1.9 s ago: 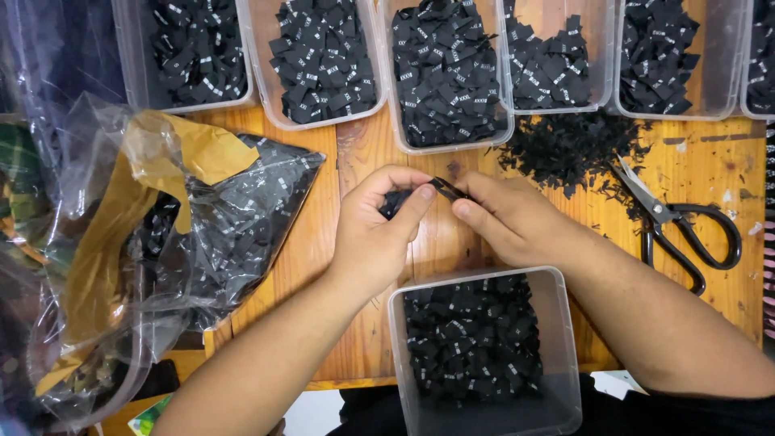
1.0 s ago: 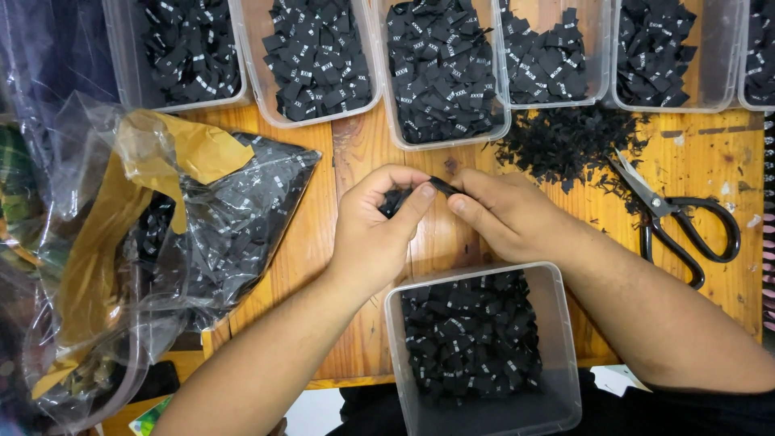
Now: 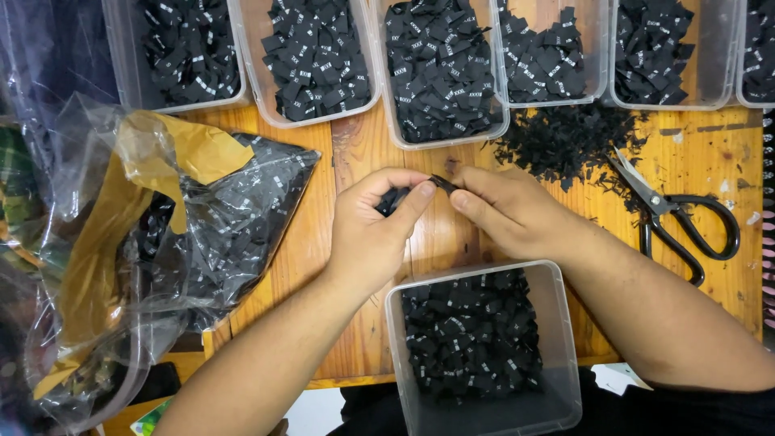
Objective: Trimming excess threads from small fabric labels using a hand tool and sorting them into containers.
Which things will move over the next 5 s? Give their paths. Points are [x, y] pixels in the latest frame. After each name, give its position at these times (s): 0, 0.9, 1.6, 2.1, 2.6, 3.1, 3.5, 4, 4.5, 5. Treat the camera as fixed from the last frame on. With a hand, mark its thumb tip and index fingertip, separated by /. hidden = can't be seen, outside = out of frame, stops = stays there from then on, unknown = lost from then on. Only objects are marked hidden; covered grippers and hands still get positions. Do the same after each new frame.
small thread snips: [454, 188] [497, 163] [483, 182] [489, 182] [491, 177] [491, 186] [493, 180] [494, 173] [491, 180] [479, 191]
bunch of black fabric labels: [389, 201] [390, 205] [176, 138] [397, 204] [404, 214] [394, 201] [395, 209] [391, 205] [313, 174] [406, 208]
black fabric label: hidden hidden hidden [422, 197] [443, 197] [439, 190] [447, 190] [446, 187] hidden hidden
left hand: [427, 182]/[427, 176] [430, 195]/[435, 182] [201, 97]/[171, 57] [421, 202]/[444, 166] [437, 208]/[451, 181] [429, 193]/[435, 199] [437, 199]/[443, 197] [431, 197]/[437, 199] [296, 113]/[345, 119] [417, 224]/[445, 167]
right hand: [458, 191]/[458, 209] [469, 180]/[465, 177] [459, 196]/[445, 171] [457, 198]/[452, 185] [457, 191]/[457, 184] [454, 191]/[449, 180] [458, 191]/[456, 187] [460, 183]/[458, 177] [455, 195]/[447, 168] [440, 206]/[436, 191]

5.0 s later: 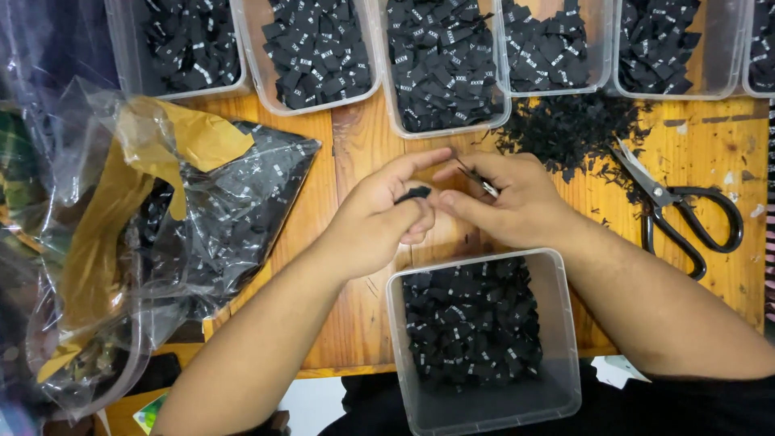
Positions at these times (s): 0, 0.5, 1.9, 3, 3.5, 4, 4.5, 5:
small thread snips: [478, 179] [484, 169] [450, 181] [448, 179] [449, 182] [449, 183] [451, 185] [494, 168]
bunch of black fabric labels: [404, 197] [411, 195] [380, 193] [381, 193] [382, 193] [383, 195] [383, 196] [392, 199]
black fabric label: [421, 191] [440, 184] [435, 174] [434, 173] [435, 175] [436, 177] [437, 180] [441, 180]
left hand: [416, 213]/[444, 157] [436, 194]/[458, 176] [429, 173]/[430, 165] [427, 173]/[428, 167] [430, 174]/[432, 171] [433, 177]/[433, 174] [431, 178]/[433, 173] [436, 181]/[440, 167]
right hand: [439, 195]/[434, 179] [450, 181]/[451, 178] [459, 181]/[452, 199] [458, 179]/[452, 198] [457, 183]/[457, 202] [457, 182]/[457, 203] [460, 184]/[453, 207] [463, 178]/[457, 172]

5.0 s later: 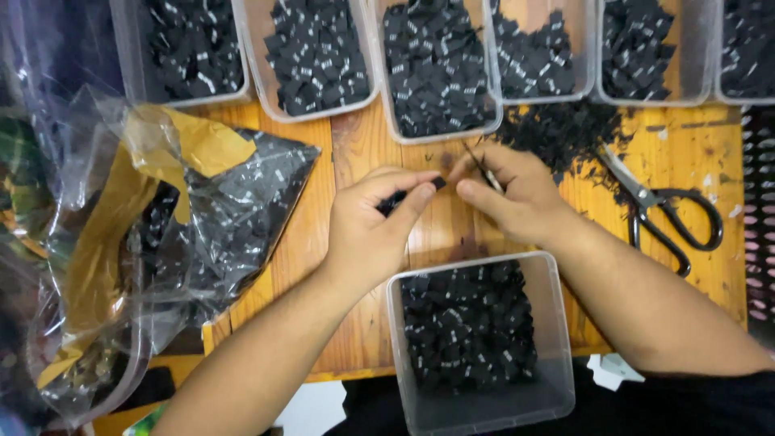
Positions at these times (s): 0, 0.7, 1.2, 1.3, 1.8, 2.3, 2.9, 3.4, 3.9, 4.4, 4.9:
small thread snips: [487, 172] [493, 157] [513, 187] [526, 185] [531, 205] [470, 155] [481, 153] [501, 155] [480, 152] [478, 159] [503, 169]
bunch of black fabric labels: [390, 202] [389, 195] [215, 132] [224, 131] [331, 177] [377, 199] [378, 198] [393, 190] [399, 194] [412, 202] [398, 202]
black fabric label: hidden hidden hidden hidden hidden [397, 181] [423, 183] [426, 181] [429, 179] [432, 185] [446, 182]
left hand: [432, 184]/[436, 171] [435, 185]/[433, 174] [240, 98]/[233, 87] [240, 100]/[229, 78] [338, 164]/[360, 107] [381, 175]/[413, 143] [381, 174]/[416, 145] [406, 175]/[424, 129] [433, 195]/[443, 146] [415, 196]/[443, 147] [413, 183]/[433, 152]
right hand: [457, 182]/[451, 176] [462, 163]/[461, 164] [504, 196]/[479, 165] [515, 198]/[491, 167] [497, 245]/[500, 224] [426, 189]/[421, 164] [440, 185]/[439, 171] [454, 179]/[456, 168] [449, 172]/[446, 166] [446, 182]/[447, 172] [458, 176]/[458, 174]

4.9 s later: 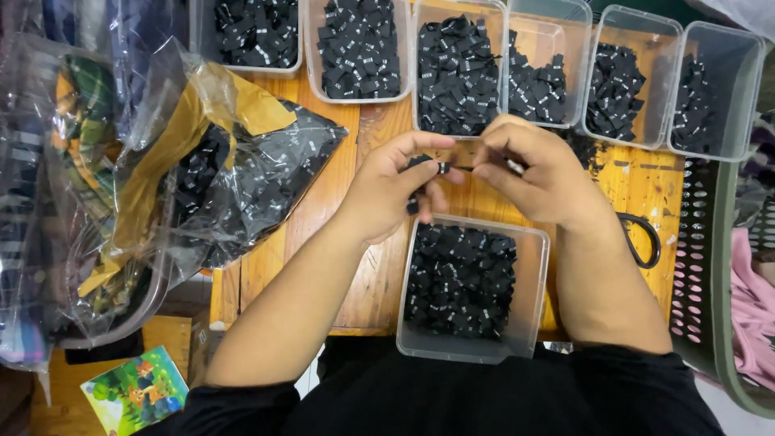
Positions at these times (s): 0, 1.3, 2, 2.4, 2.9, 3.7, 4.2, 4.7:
small thread snips: [510, 163] [528, 144] [495, 151] [489, 141] [483, 142] [491, 138] [464, 155] [452, 161]
bunch of black fabric labels: [417, 179] [414, 178] [411, 174] [404, 162] [401, 164] [411, 171] [403, 173] [401, 173]
black fabric label: [461, 168] [481, 163] [464, 182] [440, 154] [440, 156] [450, 159] [436, 153] [438, 157]
left hand: [433, 166]/[454, 143] [449, 185]/[454, 163] [455, 181]/[451, 163] [440, 159]/[441, 150] [440, 157]/[438, 150] [451, 168]/[449, 161] [435, 155]/[440, 164] [436, 158]/[439, 162]
right hand: [472, 165]/[474, 162] [488, 164]/[497, 161] [468, 175]/[472, 175] [458, 161]/[457, 154] [451, 161]/[452, 156] [454, 157]/[454, 150] [472, 151]/[449, 167] [460, 160]/[447, 179]

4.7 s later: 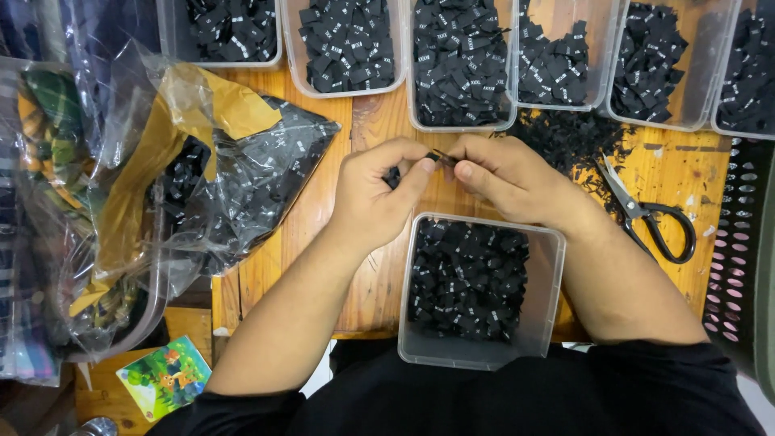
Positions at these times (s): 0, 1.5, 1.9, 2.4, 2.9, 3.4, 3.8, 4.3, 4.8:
left hand: [430, 158]/[434, 164] [437, 162]/[439, 168] [437, 164]/[439, 172] [435, 170]/[437, 178] [434, 172]/[436, 181] [438, 166]/[437, 173] [428, 157]/[432, 161] [430, 163]/[435, 159] [433, 161]/[437, 158]
right hand: [458, 159]/[444, 179] [455, 160]/[449, 180] [456, 161]/[449, 180] [455, 167]/[452, 186] [458, 163]/[448, 185] [473, 154]/[447, 163] [457, 165]/[447, 175] [457, 163]/[451, 176] [457, 159]/[454, 176]

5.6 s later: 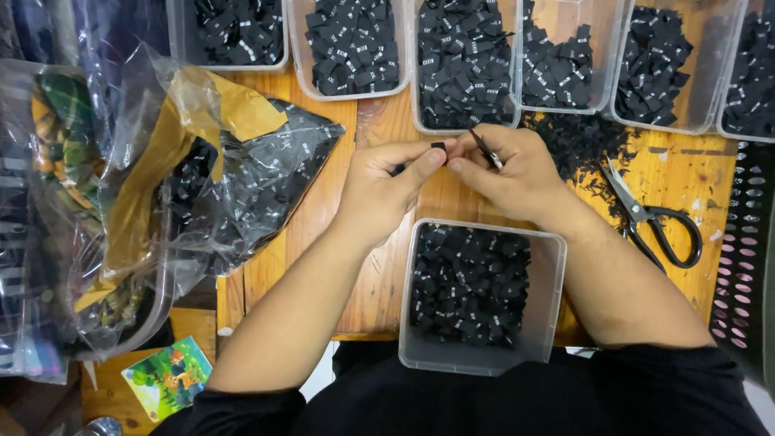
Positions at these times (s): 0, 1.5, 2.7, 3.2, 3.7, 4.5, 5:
small thread snips: [488, 150] [486, 154] [493, 137] [711, 201] [696, 184] [679, 165] [549, 157]
bunch of black fabric labels: [398, 170] [404, 187] [397, 167] [397, 166] [379, 158] [392, 172] [400, 180]
black fabric label: hidden [415, 166] [446, 161] [445, 162] [432, 145] hidden hidden
left hand: [438, 150]/[445, 141] [411, 177]/[444, 126] [432, 164]/[435, 153] [441, 166]/[440, 155] [421, 147]/[426, 136] [229, 49]/[216, 25] [405, 180]/[437, 112]
right hand: [450, 160]/[451, 156] [446, 171]/[444, 150] [452, 163]/[454, 155] [581, 274]/[644, 247] [701, 313]/[681, 337] [607, 187]/[640, 187] [502, 169]/[505, 167]

